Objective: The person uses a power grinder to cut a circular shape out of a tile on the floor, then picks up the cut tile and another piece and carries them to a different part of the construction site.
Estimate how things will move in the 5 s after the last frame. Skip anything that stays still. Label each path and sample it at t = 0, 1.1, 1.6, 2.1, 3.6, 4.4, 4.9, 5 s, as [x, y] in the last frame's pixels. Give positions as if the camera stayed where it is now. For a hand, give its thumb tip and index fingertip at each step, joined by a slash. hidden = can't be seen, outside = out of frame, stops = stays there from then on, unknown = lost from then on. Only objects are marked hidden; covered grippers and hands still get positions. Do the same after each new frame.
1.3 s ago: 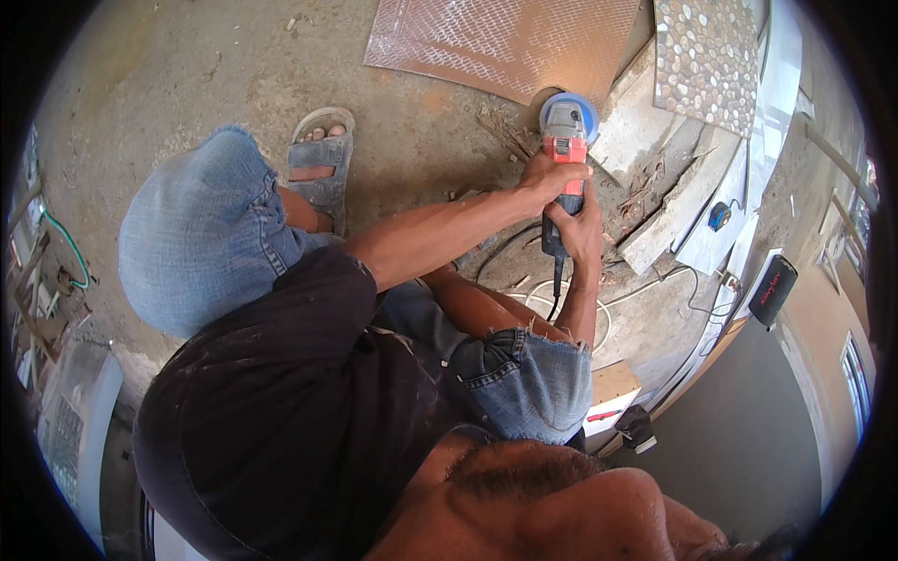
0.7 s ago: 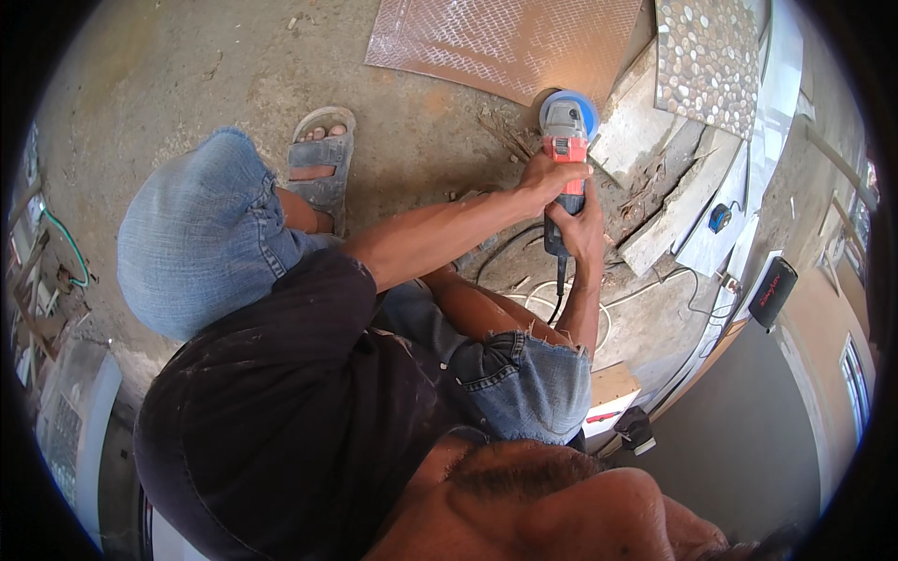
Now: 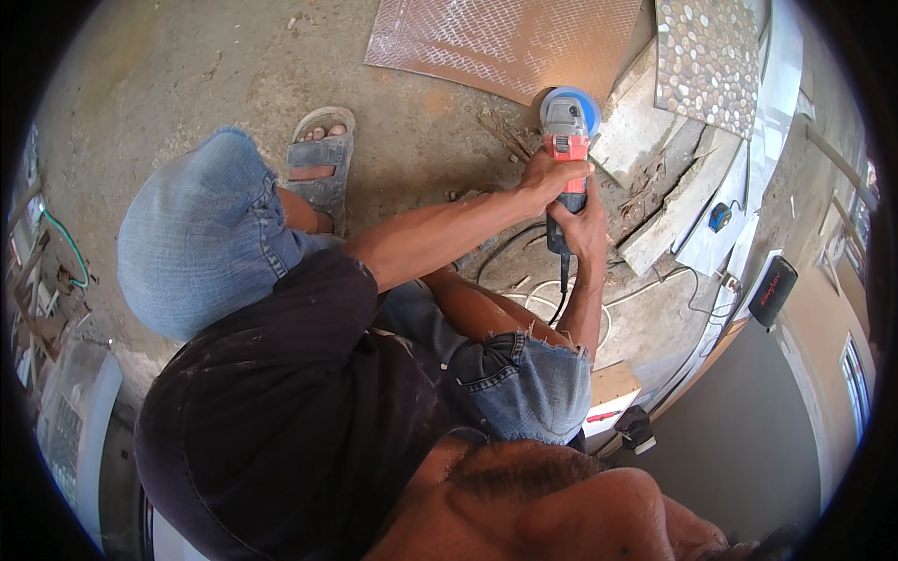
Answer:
red and black angle grinder with blue disc: [568, 158] [572, 164] [567, 179] stops
left hand: [589, 168]/[580, 153] [592, 176]/[585, 169] [586, 188]/[578, 188] [589, 182]/[581, 182] [587, 184]/[577, 179] [588, 189]/[576, 187] stops
right hand: [551, 201]/[575, 170] [553, 204]/[576, 177] [544, 213]/[567, 192] stops

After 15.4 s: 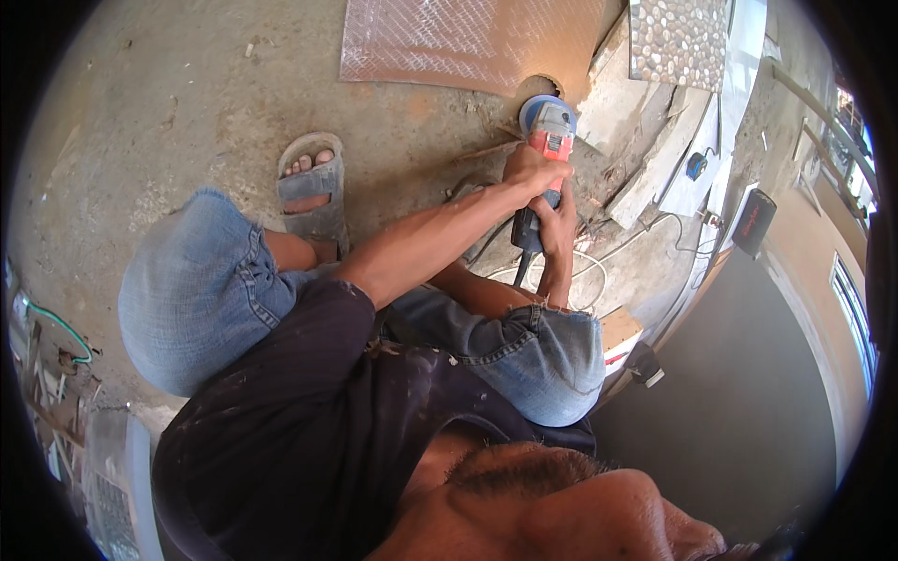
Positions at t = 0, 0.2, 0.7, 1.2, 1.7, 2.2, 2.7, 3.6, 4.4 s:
red and black angle grinder with blue disc: [544, 161] [547, 157] [546, 160] [546, 163] [544, 165] [565, 198] [551, 170] [548, 160] [551, 158]
left hand: [566, 171]/[549, 163] [570, 169]/[552, 162] [569, 171]/[550, 164] [567, 174]/[550, 167] [564, 175]/[547, 167] [579, 213]/[559, 199] [569, 180]/[556, 177] [567, 169]/[561, 167] [569, 165]/[563, 164]
right hand: [533, 197]/[549, 170] [535, 195]/[551, 169] [535, 197]/[550, 169] [534, 201]/[551, 172] [530, 203]/[547, 174] [540, 236]/[563, 208] [529, 202]/[550, 178] [525, 194]/[547, 170] [528, 190]/[551, 167]

